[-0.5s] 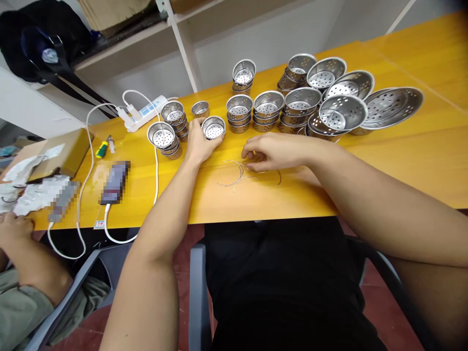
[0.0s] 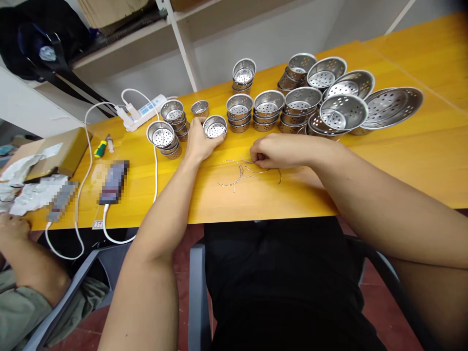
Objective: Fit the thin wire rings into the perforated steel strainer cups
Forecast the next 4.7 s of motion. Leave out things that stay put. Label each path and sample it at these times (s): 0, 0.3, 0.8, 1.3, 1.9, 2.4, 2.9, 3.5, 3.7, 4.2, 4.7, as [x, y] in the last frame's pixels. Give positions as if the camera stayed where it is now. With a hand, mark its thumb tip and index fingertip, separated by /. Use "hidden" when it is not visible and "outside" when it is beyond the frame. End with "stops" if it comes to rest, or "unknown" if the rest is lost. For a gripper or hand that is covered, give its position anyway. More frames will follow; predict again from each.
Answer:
thin wire ring: [247, 163] [247, 162] [243, 152] [246, 142] [241, 135] [241, 127] [243, 124] [244, 118] stops
left hand: [221, 137]/[208, 123] [221, 139]/[208, 124] [223, 140]/[209, 124] [222, 141]/[210, 122] [233, 132]/[214, 109] [228, 142]/[211, 113] [231, 149]/[212, 112] [232, 147]/[216, 113] [229, 144]/[216, 111] [231, 144]/[217, 115] [233, 145]/[216, 117]
right hand: [263, 163]/[261, 166] [259, 165]/[258, 165] [251, 154]/[252, 154] [248, 143]/[237, 143] [243, 142]/[244, 141] [238, 133]/[246, 132] [238, 131]/[246, 128] [239, 128]/[246, 125] [239, 125]/[246, 123] stops

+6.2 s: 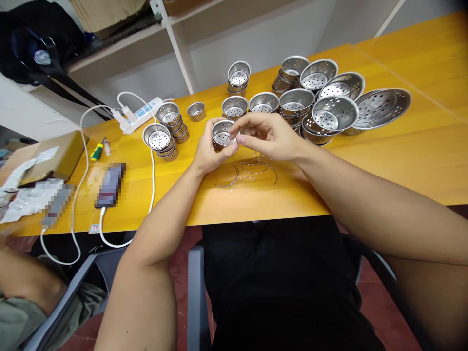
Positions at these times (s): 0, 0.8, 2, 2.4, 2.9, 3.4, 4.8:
small perforated steel strainer cup: [223, 135] [229, 137] [225, 134] [225, 133] [222, 132] [224, 133] [204, 134]
thin wire ring: [234, 138] [234, 145] [229, 137] [228, 138] [228, 131] [230, 134] hidden
left hand: [235, 152]/[226, 122] [239, 156]/[231, 125] [235, 154]/[224, 119] [236, 153]/[224, 119] [233, 150]/[219, 117] [233, 152]/[223, 116] [212, 145]/[202, 118]
right hand: [230, 142]/[231, 139] [234, 153]/[238, 147] [237, 146]/[220, 141] [235, 151]/[218, 140] [233, 146]/[221, 133] [231, 147]/[228, 137] [234, 149]/[225, 140]

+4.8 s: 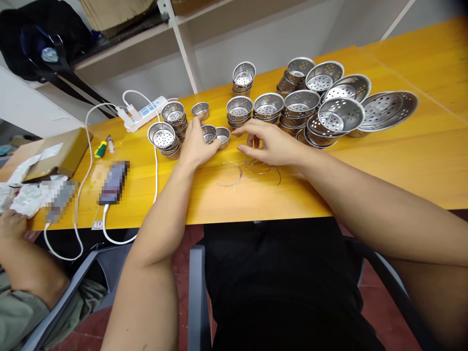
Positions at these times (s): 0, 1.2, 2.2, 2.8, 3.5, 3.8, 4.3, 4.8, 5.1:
small perforated steel strainer cup: [208, 134] hidden hidden hidden [192, 143] stops
small perforated steel strainer cup: [222, 137] [222, 137] [223, 129] [219, 128] [223, 127] [219, 125] [219, 125] [220, 130] [217, 124]
thin wire ring: hidden [250, 160] [248, 152] [246, 125] [247, 125] [255, 133] [246, 122] [244, 129] [243, 128]
left hand: [216, 144]/[207, 118] [217, 153]/[212, 125] [226, 146]/[219, 120] [235, 136]/[217, 116] [232, 145]/[217, 111] [227, 146]/[208, 110] [228, 145]/[206, 112] [234, 145]/[216, 113] [230, 142]/[209, 105]
right hand: [238, 149]/[230, 139] [248, 154]/[242, 152] [251, 156]/[252, 154] [247, 127]/[238, 126] [243, 128]/[243, 127] [241, 124]/[247, 125] [240, 125]/[245, 124] [240, 131]/[241, 129] [239, 129]/[245, 129]

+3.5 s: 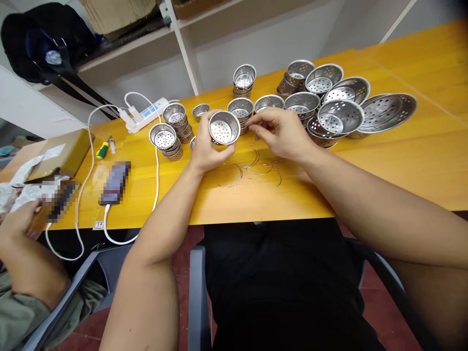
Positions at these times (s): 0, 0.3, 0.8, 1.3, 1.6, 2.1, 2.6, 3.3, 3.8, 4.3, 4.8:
thin wire ring: [247, 127] [255, 134] [246, 124] [244, 131] [244, 129] [245, 124] stops
left hand: [233, 146]/[218, 112] [228, 147]/[209, 112] [228, 147]/[207, 113] [234, 146]/[217, 115] [230, 143]/[210, 107] [227, 142]/[212, 111] [236, 147]/[218, 117] [231, 149]/[222, 115] [240, 153]/[226, 122] [237, 151]/[228, 116] [238, 152]/[225, 120]

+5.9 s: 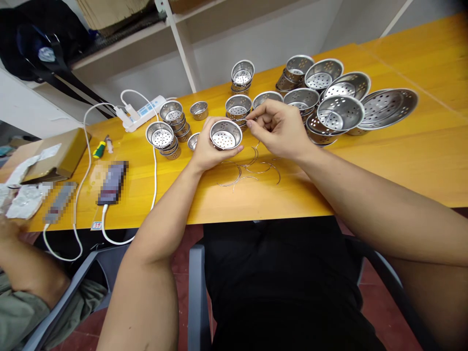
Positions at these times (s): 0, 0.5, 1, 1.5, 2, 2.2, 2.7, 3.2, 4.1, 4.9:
small perforated steel strainer cup: [225, 136] [227, 128] [224, 132] [233, 132] [238, 133] [236, 134] [233, 134] [234, 133] [229, 129] [227, 129]
thin wire ring: [243, 120] [243, 121] [243, 121] [245, 119] [245, 123] [242, 130] [239, 138] [238, 140] [237, 125] [236, 125]
left hand: [240, 153]/[229, 123] [233, 147]/[221, 113] [239, 149]/[225, 118] [246, 159]/[236, 115] [249, 157]/[238, 117] [245, 155]/[236, 120] [244, 152]/[237, 122] [244, 152]/[237, 122] [240, 145]/[230, 118] [239, 145]/[229, 116]
right hand: [236, 128]/[249, 126] [236, 129]/[248, 128] [236, 129]/[247, 128] [235, 128]/[248, 127] [235, 127]/[246, 124] [237, 131]/[241, 132] [237, 141]/[246, 134] [232, 143]/[244, 139] [237, 137]/[233, 122] [237, 137]/[230, 129]

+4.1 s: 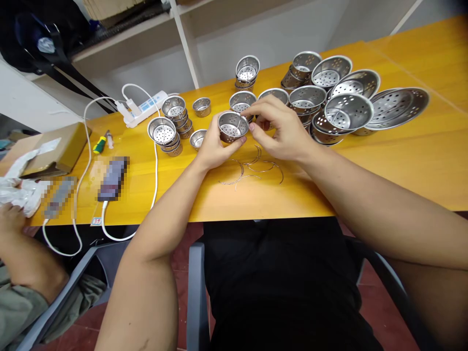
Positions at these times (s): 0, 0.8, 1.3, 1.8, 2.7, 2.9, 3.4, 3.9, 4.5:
small perforated steel strainer cup: [233, 126] [231, 126] [231, 125] [232, 126] [202, 120] [185, 103] [205, 125] [205, 130] [193, 132]
thin wire ring: [241, 122] [240, 122] [237, 128] [233, 130] hidden hidden hidden hidden hidden
left hand: [243, 143]/[233, 115] [241, 143]/[232, 113] [242, 144]/[232, 108] [241, 147]/[232, 109] [214, 126]/[191, 104] [200, 109]/[172, 89] [212, 136]/[198, 110] [214, 141]/[202, 120] [237, 140]/[225, 112]
right hand: [240, 134]/[237, 119] [241, 134]/[234, 126] [240, 138]/[231, 134] [238, 145]/[224, 135] [250, 122]/[236, 108] [250, 119]/[239, 110] [248, 118]/[241, 109] [241, 137]/[234, 111] [239, 132]/[231, 125]

